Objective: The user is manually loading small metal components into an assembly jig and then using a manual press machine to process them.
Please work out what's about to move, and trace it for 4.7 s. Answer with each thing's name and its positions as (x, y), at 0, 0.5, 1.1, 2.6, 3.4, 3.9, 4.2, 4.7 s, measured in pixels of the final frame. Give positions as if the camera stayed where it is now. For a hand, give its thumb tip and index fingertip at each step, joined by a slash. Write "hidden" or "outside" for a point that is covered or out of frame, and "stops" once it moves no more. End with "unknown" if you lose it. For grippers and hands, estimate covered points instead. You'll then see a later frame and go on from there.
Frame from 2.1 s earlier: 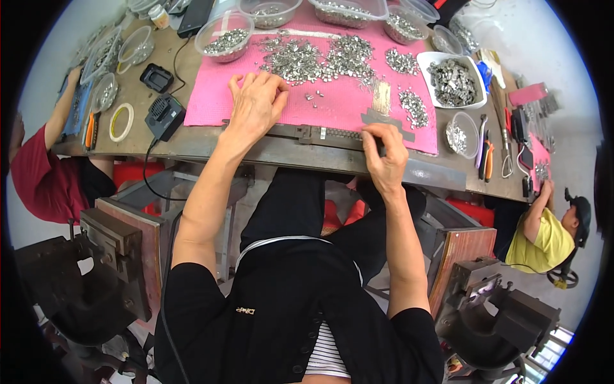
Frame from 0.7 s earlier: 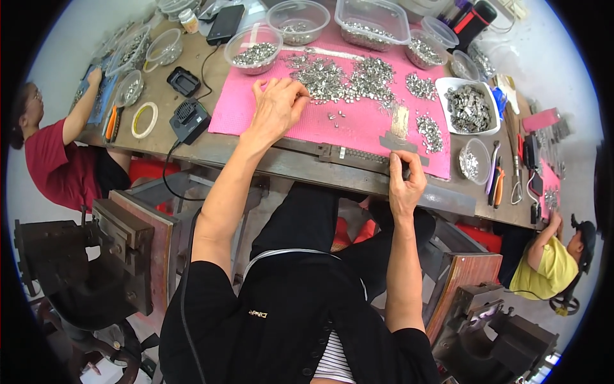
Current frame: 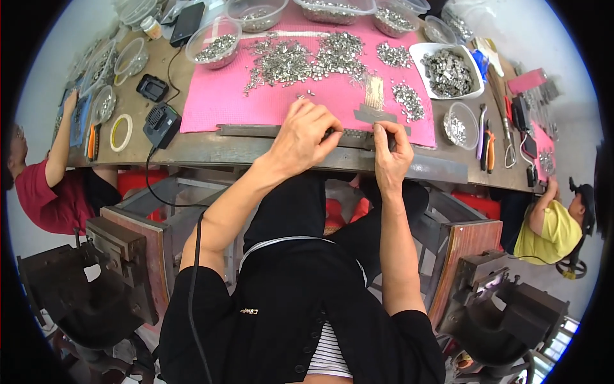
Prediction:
hinged metal assembly jig: (345, 137) (345, 139) (343, 135) (343, 138) (320, 138) stops
left hand: (334, 132)/(333, 128) (337, 133)/(340, 126) (335, 122)/(337, 114) (330, 126)/(333, 120) (301, 121)/(300, 101) (308, 124)/(305, 102) (307, 110)/(299, 82) (303, 108)/(304, 98)
right hand: (376, 127)/(378, 126) (376, 128)/(378, 128) (457, 123)/(459, 122) (370, 140)/(372, 136) (370, 137)/(371, 128) (330, 87)/(322, 68) (329, 98)/(318, 79) (351, 110)/(342, 101)

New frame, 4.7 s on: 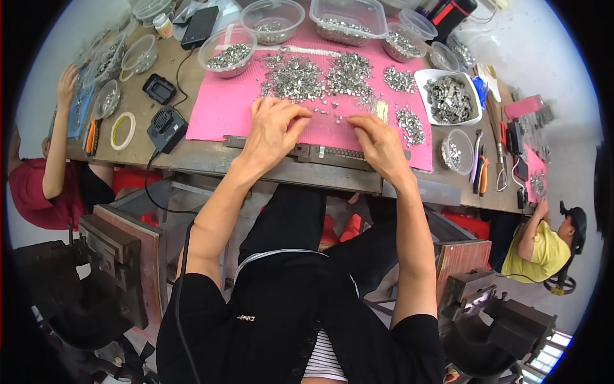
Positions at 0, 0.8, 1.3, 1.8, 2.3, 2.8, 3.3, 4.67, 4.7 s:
left hand: (311, 126)/(311, 116) (318, 107)/(318, 102) (320, 110)/(320, 105) (322, 114)/(324, 108) (325, 147)/(324, 140) (324, 155)/(324, 145) (321, 141)/(321, 135) (317, 101)/(315, 97) (317, 100)/(316, 96)
right hand: (356, 131)/(348, 122) (343, 124)/(346, 120) (349, 122)/(351, 117) (349, 124)/(351, 118) (344, 145)/(348, 139) (340, 154)/(340, 148) (339, 120)/(342, 115) (343, 107)/(348, 105) (342, 105)/(348, 103)

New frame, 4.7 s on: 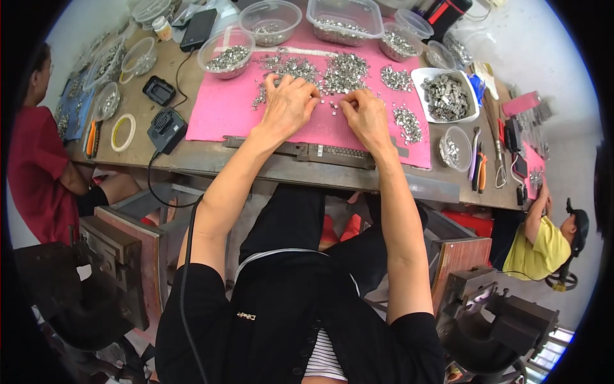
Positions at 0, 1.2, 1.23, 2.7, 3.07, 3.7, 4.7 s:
hinged metal assembly jig: (321, 154) (338, 157) (338, 156) (353, 156) (331, 160) (337, 156) (349, 160)
left hand: (316, 100)/(315, 97) (332, 147)/(333, 141) (332, 149)/(334, 142) (351, 155)/(351, 147) (328, 158)/(331, 150) (337, 153)/(339, 145) (344, 153)/(341, 143)
right hand: (341, 105)/(347, 103) (353, 148)/(357, 142) (352, 150)/(355, 144) (346, 104)/(342, 97) (312, 108)/(306, 101) (324, 115)/(321, 111) (336, 116)/(324, 107)

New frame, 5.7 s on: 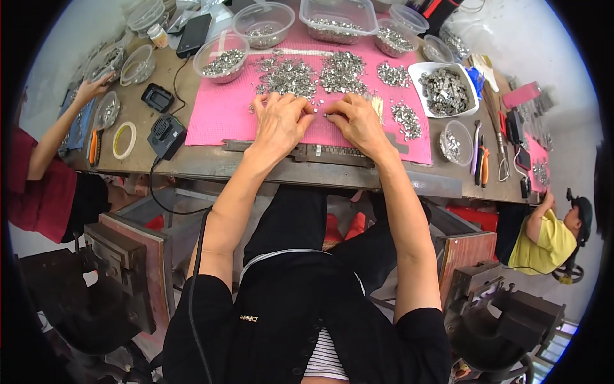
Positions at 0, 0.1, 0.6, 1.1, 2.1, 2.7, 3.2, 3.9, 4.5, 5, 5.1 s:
hinged metal assembly jig: (319, 154) (319, 154) (319, 154) (319, 154) (319, 152) (319, 152) (319, 152) (319, 151) (322, 152) (358, 158) (359, 159)
left hand: (310, 116)/(308, 111) (312, 117)/(310, 111) (309, 117)/(307, 111) (332, 141)/(331, 135) (321, 118)/(323, 112) (321, 115)/(319, 109) (317, 133)/(316, 129) (283, 146)/(281, 136) (249, 161)/(239, 128) (348, 164)/(353, 143) (346, 164)/(351, 146)
right hand: (330, 117)/(329, 109) (330, 116)/(332, 111) (343, 124)/(348, 120) (363, 135)/(361, 127) (356, 153)/(359, 146) (337, 115)/(337, 110) (362, 138)/(365, 134) (363, 151)/(366, 149) (373, 150)/(375, 145) (381, 162)/(382, 156) (376, 165)/(377, 161)

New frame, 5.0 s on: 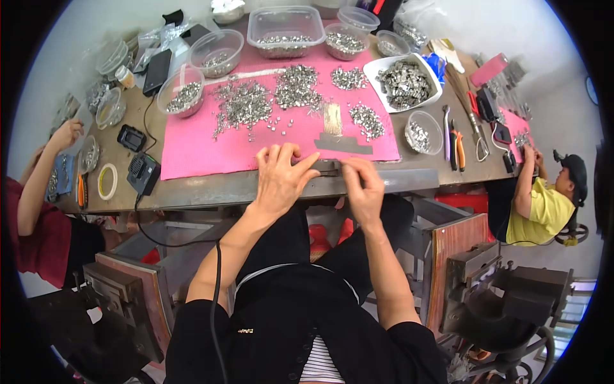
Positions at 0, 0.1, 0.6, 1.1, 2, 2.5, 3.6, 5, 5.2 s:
hinged metal assembly jig: (321, 168) (322, 168) (299, 170) (299, 170) (296, 169) (301, 173) (312, 169) (315, 167) (318, 167)
left hand: (316, 174)/(316, 154) (313, 175)/(314, 156) (298, 132)/(296, 120) (311, 93)/(310, 90) (306, 135)/(303, 131) (303, 144)/(302, 139) (310, 166)/(310, 161) stops
right hand: (347, 167)/(348, 161) (342, 171)/(343, 167) (336, 95)/(336, 91) (338, 102)/(342, 102) (323, 166)/(323, 160) (325, 103)/(326, 99) (317, 92)/(321, 91) (333, 150)/(334, 147) (332, 151)/(333, 148)

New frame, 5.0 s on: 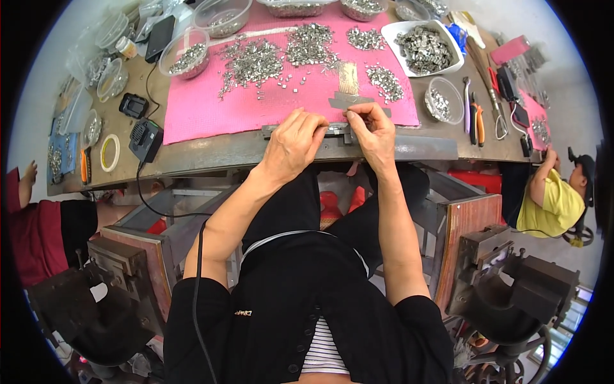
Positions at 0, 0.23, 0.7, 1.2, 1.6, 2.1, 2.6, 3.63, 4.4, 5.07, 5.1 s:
hinged metal assembly jig: (329, 131) (332, 131) (327, 130) (326, 130) (332, 129) (315, 130) stops
left hand: (320, 129)/(321, 124) (321, 131)/(323, 124) (320, 130)/(321, 120) (319, 130)/(320, 124) (321, 130)/(321, 124) (302, 111)/(302, 106) (306, 117)/(307, 110) (312, 138)/(311, 108) (309, 139)/(311, 112) (325, 80)/(324, 75) (326, 80)/(325, 75)

